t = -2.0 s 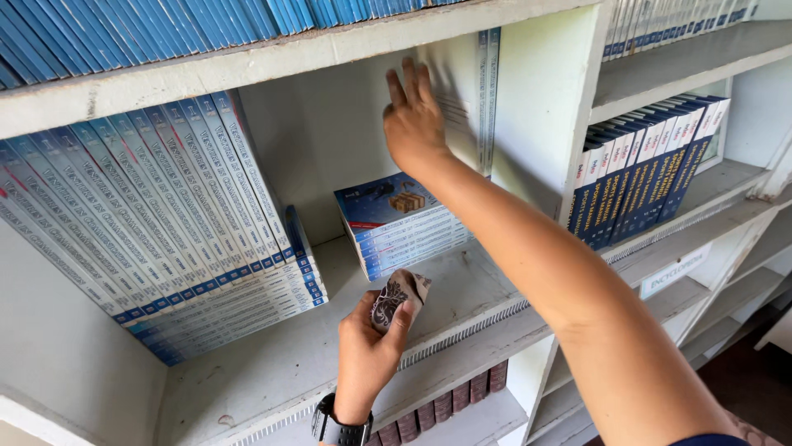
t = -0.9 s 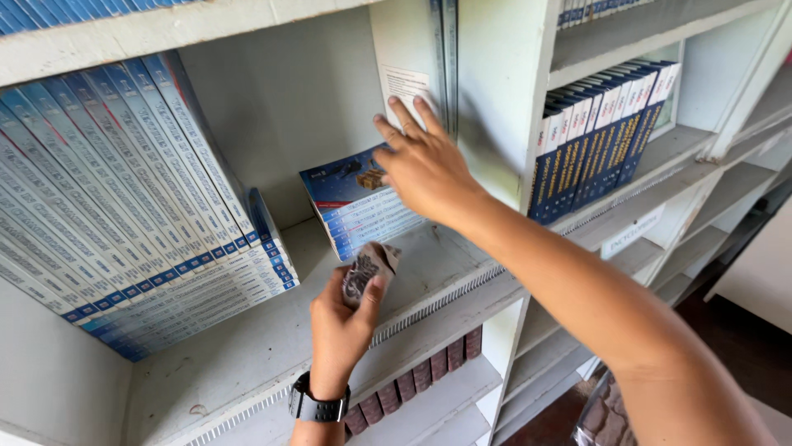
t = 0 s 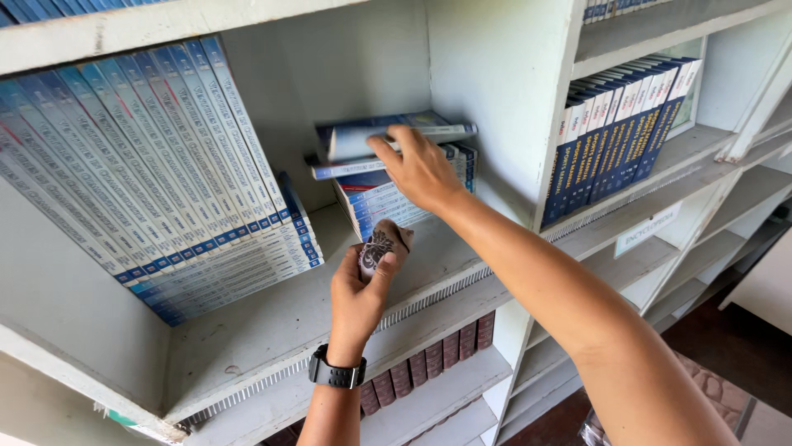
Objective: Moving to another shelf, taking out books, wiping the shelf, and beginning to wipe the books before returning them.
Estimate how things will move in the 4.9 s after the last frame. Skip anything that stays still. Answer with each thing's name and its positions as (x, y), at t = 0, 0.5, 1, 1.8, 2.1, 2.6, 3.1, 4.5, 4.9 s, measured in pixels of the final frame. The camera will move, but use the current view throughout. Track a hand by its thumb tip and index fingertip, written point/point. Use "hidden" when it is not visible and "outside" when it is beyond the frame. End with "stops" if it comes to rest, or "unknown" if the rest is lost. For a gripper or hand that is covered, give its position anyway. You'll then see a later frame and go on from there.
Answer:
purple patterned cloth: (382, 249) (378, 247) (400, 248) (378, 271) stops
pair of blue and white books: (394, 141) (387, 149) (359, 144) (422, 141) (387, 144) (325, 157) (294, 161) stops
left hand: (389, 264)/(384, 260) (382, 262)/(381, 265) (398, 261)/(376, 236) (373, 200)/(335, 165) (328, 210)/(282, 192) (367, 279)/(347, 278) (332, 256)/(323, 263) (312, 227)/(297, 205) (317, 227)/(294, 211)
right hand: (389, 166)/(370, 128) (383, 175)/(380, 153) (405, 174)/(408, 139) (429, 204)/(447, 148) (383, 176)/(414, 142) (313, 170)/(339, 134) (283, 180)/(300, 143) (302, 196)/(302, 164) (302, 198)/(302, 166)

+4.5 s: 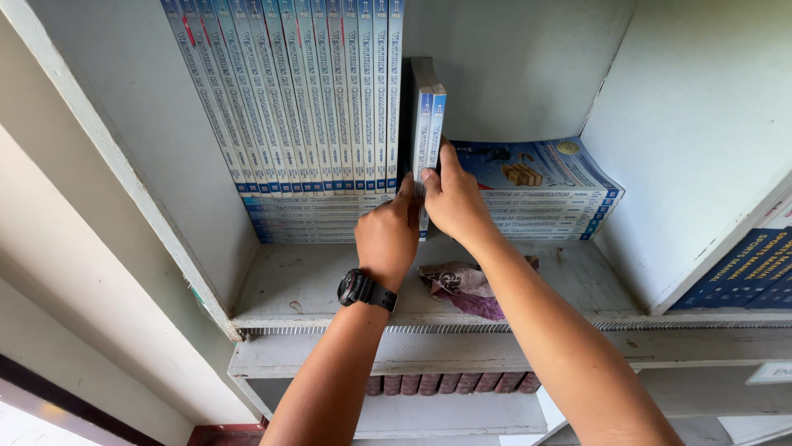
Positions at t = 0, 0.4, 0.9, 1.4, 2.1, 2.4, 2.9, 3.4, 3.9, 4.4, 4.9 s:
purple patterned cloth: (468, 289) (468, 289) (468, 289) (468, 289) (468, 289) (468, 289) (488, 299) (354, 280) (287, 283) stops
left hand: (417, 212)/(411, 185) (422, 213)/(405, 189) (431, 218)/(417, 200) (443, 256)/(444, 253) (447, 269)/(440, 271) (449, 270)/(442, 272) (475, 288)/(458, 268) (323, 275)/(322, 275) (401, 279)/(407, 272) (465, 241)/(451, 217) (483, 212)/(449, 197)
right hand: (423, 180)/(434, 147) (422, 182)/(433, 148) (465, 195)/(463, 158) (509, 261)/(507, 257) (528, 255)/(527, 250) (530, 260)/(528, 250) (528, 264)/(525, 249) (513, 260)/(510, 264) (498, 249)/(502, 238) (506, 245)/(496, 178) (505, 241)/(484, 214)

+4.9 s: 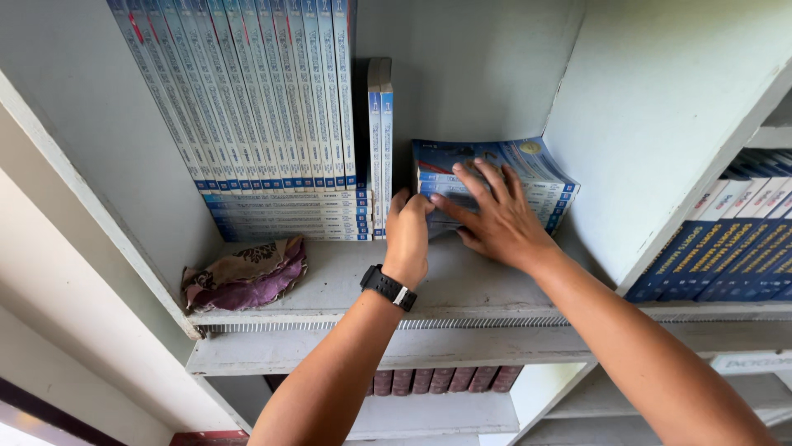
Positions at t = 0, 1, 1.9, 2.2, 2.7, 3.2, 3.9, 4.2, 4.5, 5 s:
purple patterned cloth: (246, 275) (246, 275) (246, 275) (246, 275) (246, 275) (375, 248) (444, 310) (355, 277) (248, 269) (240, 275)
stack of blue and white books: (490, 186) (489, 128) (451, 142) (486, 147) (499, 155) (496, 146) (475, 139) (472, 144) (465, 146) (441, 146)
left hand: (436, 202)/(409, 189) (452, 176)/(442, 156) (399, 254)/(377, 224) (373, 251)/(378, 224) (374, 303)/(379, 288) (391, 262)/(377, 244) (415, 320)/(438, 306) (310, 302)/(352, 271) (284, 289)/(278, 265) (389, 167)/(358, 142)
right hand: (465, 232)/(442, 205) (450, 160)/(561, 130) (416, 153)/(508, 128) (452, 149)/(552, 146) (462, 155)/(565, 157) (463, 151)/(569, 151) (443, 153)/(540, 134) (441, 158)/(538, 140) (433, 163)/(532, 139) (402, 163)/(496, 136)

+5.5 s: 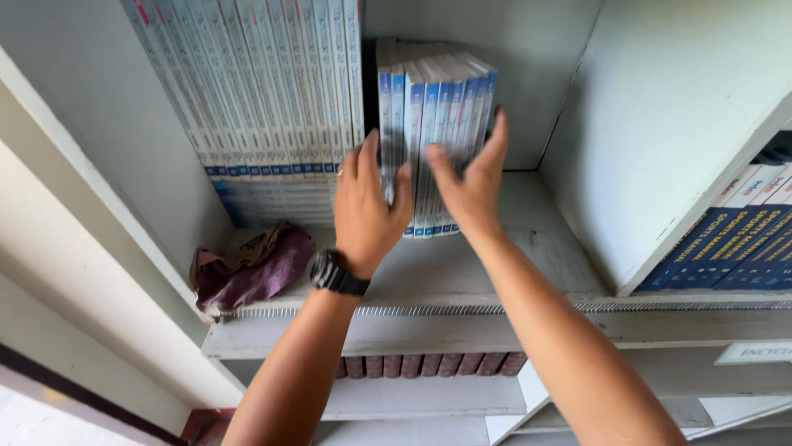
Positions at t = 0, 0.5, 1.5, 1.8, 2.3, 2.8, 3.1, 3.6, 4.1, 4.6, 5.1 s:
pair of blue and white books: (392, 134) (389, 132) (387, 126) (390, 129) (390, 128) (392, 121) (391, 129) (390, 131) (392, 130) (394, 133) (389, 152)
stack of blue and white books: (448, 142) (446, 140) (441, 131) (444, 128) (442, 127) (442, 121) (443, 130) (441, 131) (445, 131) (448, 134) (441, 147)
left hand: (406, 175)/(376, 138) (429, 242)/(392, 157) (425, 222)/(387, 149) (428, 200)/(396, 147) (455, 157)/(446, 99) (453, 152)/(449, 94) (447, 172)/(442, 111) (475, 179)/(472, 112) (491, 157)/(505, 96) (487, 159)/(503, 98) (446, 242)/(436, 195)
right hand: (435, 148)/(504, 115) (506, 108)/(470, 131) (484, 117)/(458, 122) (457, 126)/(502, 83) (447, 139)/(489, 92) (452, 140)/(486, 98) (434, 188)/(470, 136) (445, 186)/(457, 155) (440, 217)/(470, 173) (441, 223)/(468, 177) (480, 227)/(482, 195)

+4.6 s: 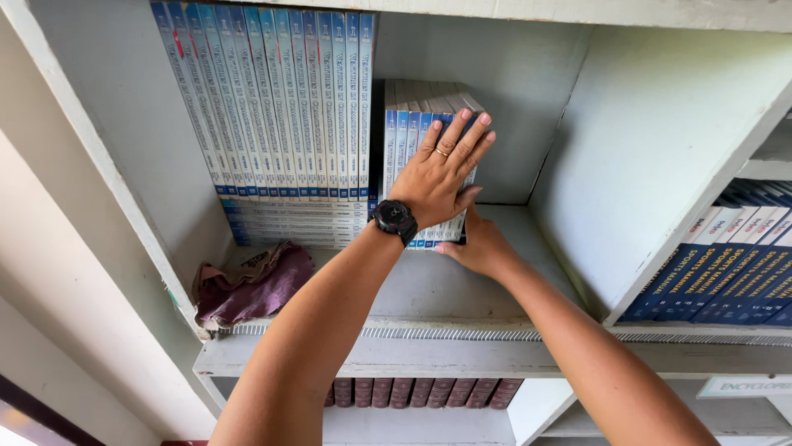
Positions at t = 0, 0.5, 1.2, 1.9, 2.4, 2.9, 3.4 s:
purple patterned cloth: (254, 285) (254, 285) (254, 285) (254, 285) (254, 285) (277, 298) outside
pair of blue and white books: (395, 164) (390, 181) (390, 181) (390, 181) (390, 181) (390, 181) hidden
left hand: (481, 192)/(496, 137) (440, 268)/(432, 223) (497, 435)/(487, 331) (406, 410)/(411, 387) (320, 421)/(314, 406) (268, 372)/(273, 373) outside
right hand: (435, 250)/(462, 207) (472, 255)/(475, 225) (529, 295)/(481, 246) outside outside outside outside

